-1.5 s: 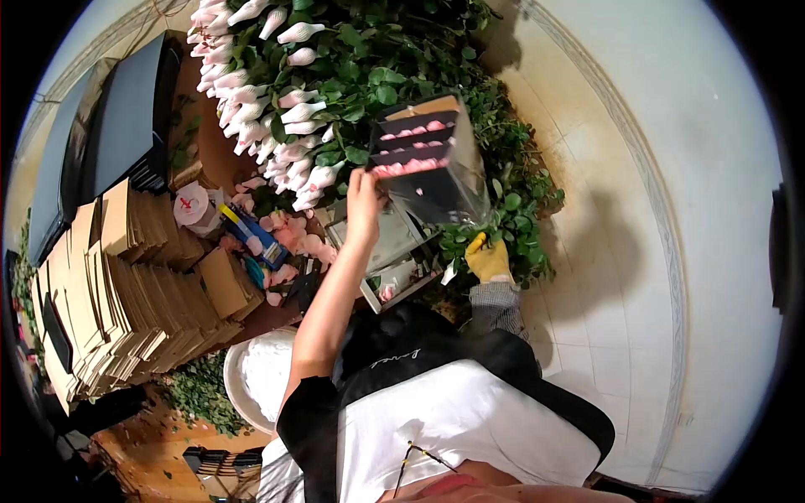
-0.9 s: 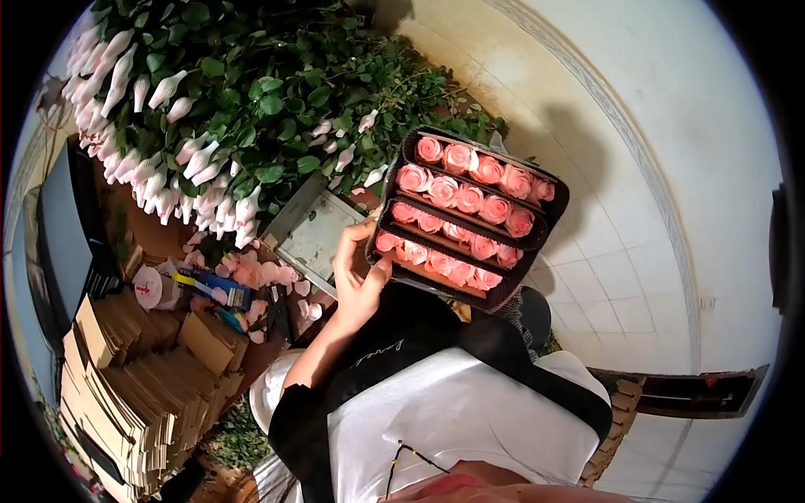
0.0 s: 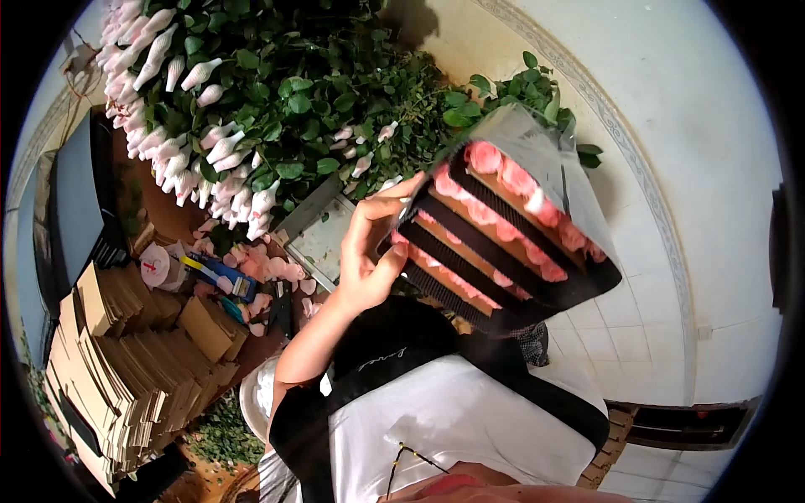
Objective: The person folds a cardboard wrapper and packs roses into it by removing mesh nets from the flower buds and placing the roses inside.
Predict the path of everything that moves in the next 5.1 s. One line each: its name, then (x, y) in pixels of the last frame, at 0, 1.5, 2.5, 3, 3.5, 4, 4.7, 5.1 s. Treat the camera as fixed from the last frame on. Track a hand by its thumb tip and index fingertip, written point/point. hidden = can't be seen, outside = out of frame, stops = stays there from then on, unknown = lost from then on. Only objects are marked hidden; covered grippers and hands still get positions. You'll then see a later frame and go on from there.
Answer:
wrapped bouquet of pink roses: (509, 214) (351, 228) (381, 223) (396, 223) (376, 466) outside (445, 470) (407, 477)
left hand: (398, 247)/(403, 208) (289, 210)/(284, 205) (256, 251)/(288, 242) (382, 278)/(324, 254) (453, 429)/(392, 482) (471, 494)/(462, 489) (433, 437)/(442, 430) (400, 454)/(409, 450)
right hand: (495, 217)/(488, 216) (430, 206)/(423, 207) (431, 193)/(423, 194) (410, 197)/(402, 200) (348, 375)/(344, 378) (400, 500)/(398, 498) (356, 422)/(348, 417) (363, 418)/(357, 413)

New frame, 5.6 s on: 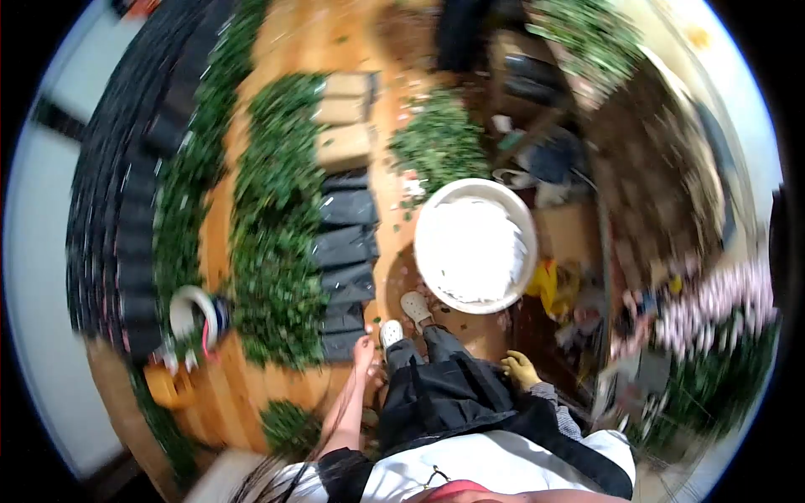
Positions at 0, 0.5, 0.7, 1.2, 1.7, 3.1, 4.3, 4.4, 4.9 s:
netted pink rose with leafy stem: hidden (582, 449) (582, 449) (576, 449) (635, 480) (677, 464) (651, 443) stops
left hand: (369, 337)/(366, 332) (426, 340)/(425, 345) (474, 342)/(467, 344) (583, 408)/(582, 405) (626, 416)/(626, 415) (637, 425)/(638, 424) unknown
right hand: (508, 358)/(505, 352) (528, 451)/(529, 446) (567, 472)/(568, 472) (593, 463)/(607, 459) outside (671, 461)/(674, 457) (638, 434)/(639, 436) (645, 435)/(645, 437) (645, 455)/(647, 456)

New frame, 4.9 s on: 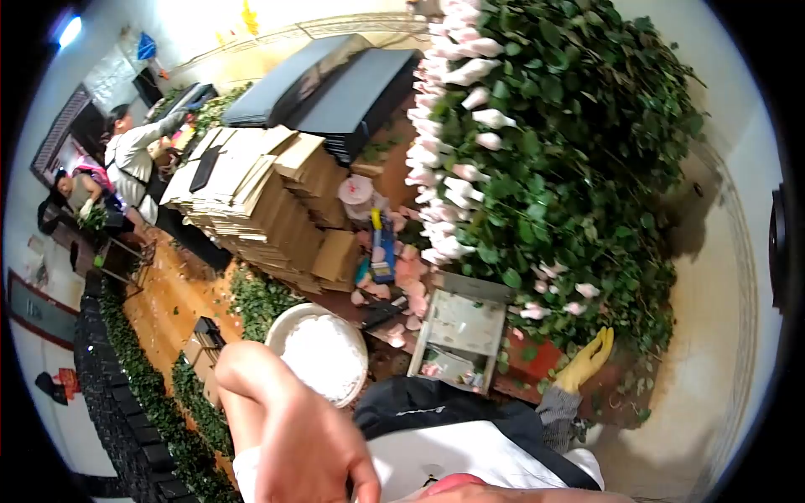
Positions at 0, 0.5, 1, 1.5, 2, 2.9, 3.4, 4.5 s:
black corrugated cardboard wrapper: (287, 82) (287, 82) (287, 82) (293, 66) (276, 75) (297, 57) (407, 83) (497, 301)
left hand: (391, 499)/outside (250, 114)/(253, 98) (252, 121)/(260, 107) (245, 102)/(252, 89) (242, 87)/(239, 86) (292, 58)/(289, 61) (438, 231)/(445, 202) (406, 285)/(409, 274)
right hand: (600, 338)/(612, 330) (488, 325)/(493, 312) (489, 325)/(497, 312) (492, 326)/(499, 315) (490, 331)/(495, 315) (504, 313)/(515, 295) (485, 101)/(488, 86) (537, 326)/(530, 306)

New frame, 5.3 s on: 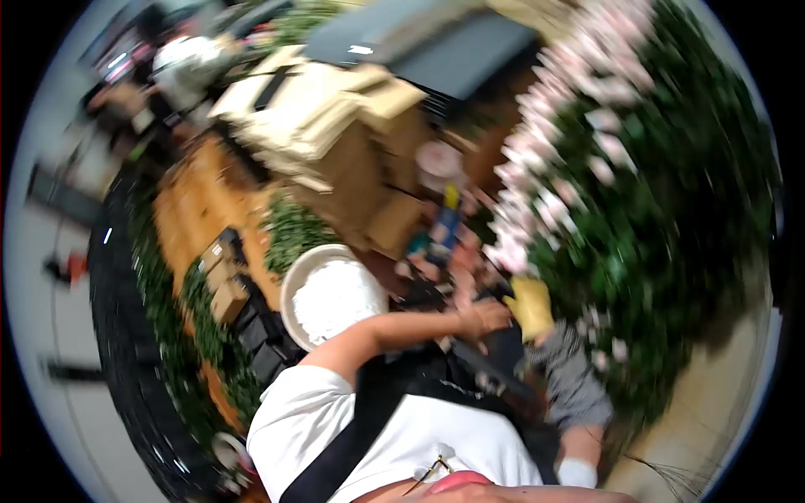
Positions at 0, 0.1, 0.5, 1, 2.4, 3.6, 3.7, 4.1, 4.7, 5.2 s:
black corrugated cardboard wrapper: (497, 348) (494, 342) (499, 329) (503, 332) (504, 330) (503, 341) (504, 343) (499, 345) (497, 331) (500, 334)
left hand: (483, 352)/(511, 323) (483, 352)/(509, 320) (491, 332)/(507, 323) (477, 321)/(481, 309) (471, 316)/(473, 328) (485, 319)/(476, 315) (483, 318)/(475, 313) (491, 331)/(491, 325) (494, 328)/(485, 323) (496, 325)/(489, 321)
right hand: (504, 299)/(514, 289) (505, 296)/(514, 287) (485, 377)/(485, 354) (504, 362)/(515, 320) (502, 356)/(516, 318) (498, 334)/(506, 306) (497, 342)/(505, 310) (503, 336)/(507, 316) (537, 366)/(539, 340) (657, 295)/(664, 288)

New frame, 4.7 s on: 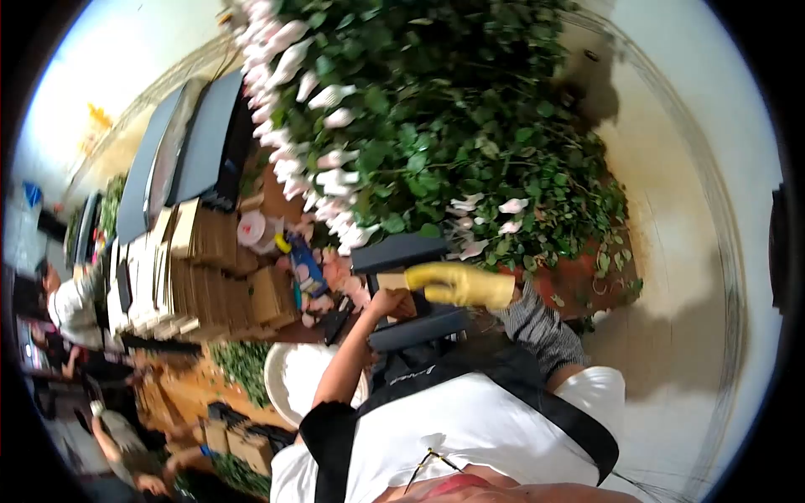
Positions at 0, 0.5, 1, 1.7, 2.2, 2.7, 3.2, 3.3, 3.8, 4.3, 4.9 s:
pink rose with white mesh net: hidden (458, 145) (467, 295) (459, 290) (457, 291) (460, 289) (452, 300) stops
pink rose with white mesh net: hidden hidden (422, 105) (422, 105) (428, 104) (423, 70) (455, 269) (455, 278) (449, 278) (448, 281) (456, 282)
left hand: (408, 292)/(401, 295) (405, 289)/(401, 291) (404, 308)/(411, 304) (406, 310)/(407, 302) (406, 310)/(408, 302) (407, 311)/(407, 305) (408, 315)/(411, 308) (410, 315)/(412, 309) (403, 312)/(398, 288) (399, 313)/(398, 305) (398, 307)/(398, 294)
right hand: (428, 295)/(411, 276) (459, 146)/(454, 136) (495, 292)/(497, 289) (441, 88)/(439, 79) (445, 123)/(445, 88) (470, 62)/(461, 56) (487, 271)/(487, 267) (481, 282)/(478, 273) (480, 274)/(478, 271) (482, 282)/(474, 273) (486, 283)/(482, 281)

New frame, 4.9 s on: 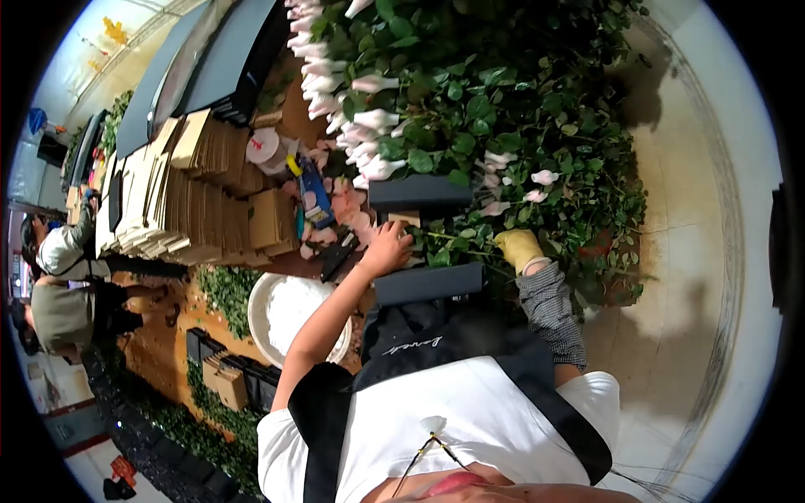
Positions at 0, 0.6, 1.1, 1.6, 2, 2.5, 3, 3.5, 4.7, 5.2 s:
pink rose with white mesh net: hidden (470, 94) (482, 62) (492, 50) (480, 229) (474, 231) (474, 231) hidden hidden hidden
pink rose with white mesh net: hidden hidden hidden (464, 110) (464, 110) (464, 110) (470, 70) (475, 111) (498, 190) (490, 176)
left hand: (407, 253)/(409, 239) (409, 253)/(412, 227) (409, 252)/(411, 225) (409, 253)/(412, 226) (408, 253)/(405, 224) (408, 253)/(404, 227) (405, 239)/(400, 220) (396, 144)/(380, 112) (439, 213)/(423, 197) (432, 205)/(422, 170)
right hand: (499, 247)/(495, 243) (499, 121)/(493, 99) (525, 80)/(517, 65) (561, 74)/(553, 62) (503, 243)/(499, 230) (507, 234)/(499, 221) (479, 80)/(471, 61) (493, 130)/(464, 103) (518, 197)/(516, 175) (510, 163)/(505, 129)

